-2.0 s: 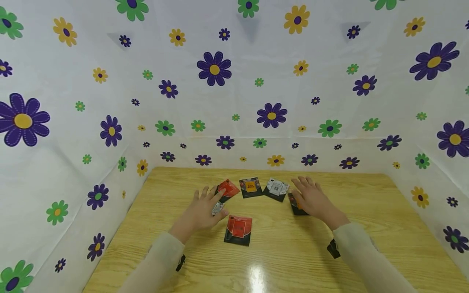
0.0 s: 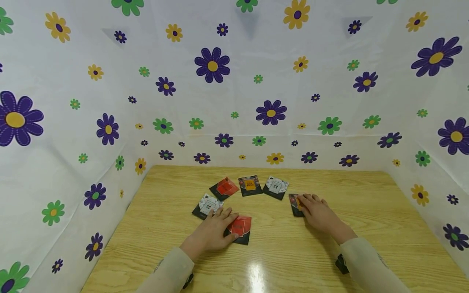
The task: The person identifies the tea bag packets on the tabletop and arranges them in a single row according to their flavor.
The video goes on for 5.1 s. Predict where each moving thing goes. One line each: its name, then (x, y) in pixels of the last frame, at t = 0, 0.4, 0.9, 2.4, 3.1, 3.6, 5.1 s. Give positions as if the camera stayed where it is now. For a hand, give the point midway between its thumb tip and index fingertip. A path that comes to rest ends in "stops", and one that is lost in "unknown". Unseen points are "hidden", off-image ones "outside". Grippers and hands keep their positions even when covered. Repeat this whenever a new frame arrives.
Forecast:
dark tea packet with orange label: (302, 205) (304, 207) (308, 211) (319, 219) stops
right hand: (299, 200) (300, 203) (304, 206) (315, 213) stops

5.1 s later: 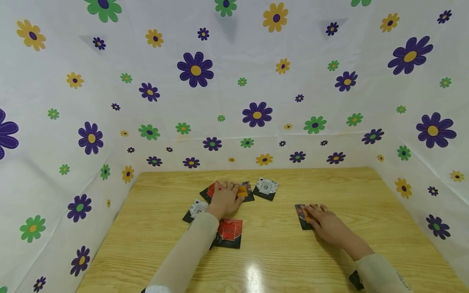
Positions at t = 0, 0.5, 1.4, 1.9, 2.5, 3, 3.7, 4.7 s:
dark tea packet with orange label: (242, 192) (242, 197) (244, 203) (246, 208) (251, 211) hidden hidden (266, 222)
left hand: (243, 189) (244, 193) (245, 200) (247, 205) (251, 208) unknown

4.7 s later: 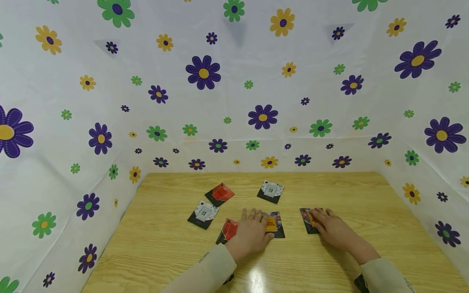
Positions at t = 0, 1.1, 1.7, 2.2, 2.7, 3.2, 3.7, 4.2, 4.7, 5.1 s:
dark tea packet with orange label: (270, 225) (284, 224) (288, 223) (290, 223) stops
left hand: (271, 221) (285, 221) (288, 219) (290, 219) stops

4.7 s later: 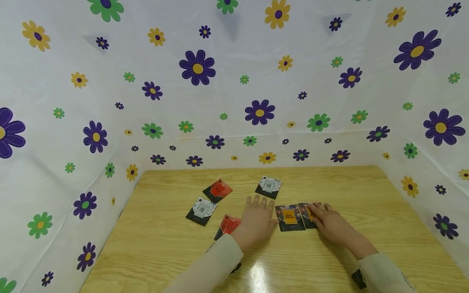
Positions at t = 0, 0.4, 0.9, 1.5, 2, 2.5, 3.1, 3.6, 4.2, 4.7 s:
red and black tea packet: (230, 231) (230, 231) (231, 233) (235, 231) (245, 227) (250, 224) (256, 222) stops
left hand: (276, 210) (254, 216) (240, 224) (242, 226) (252, 221) unknown

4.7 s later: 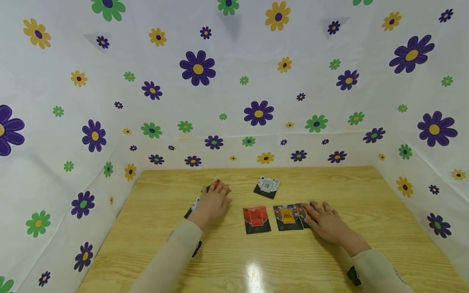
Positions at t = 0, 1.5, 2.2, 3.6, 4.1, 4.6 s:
red and black tea packet: (215, 190) (220, 192) (221, 196) (226, 212) (226, 215) (228, 217)
left hand: (231, 190) (221, 187) (223, 192) (227, 207) (228, 210) unknown

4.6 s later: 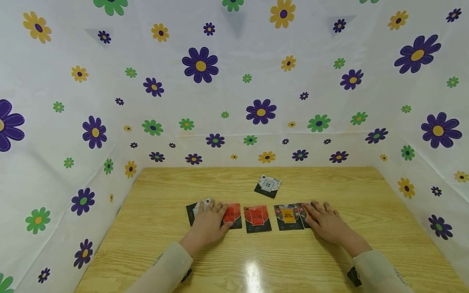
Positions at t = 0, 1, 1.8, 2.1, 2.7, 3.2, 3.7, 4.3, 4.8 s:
white and black tea packet: (201, 212) (201, 212) (201, 212) (201, 212) (201, 211) (198, 213) (193, 219) stops

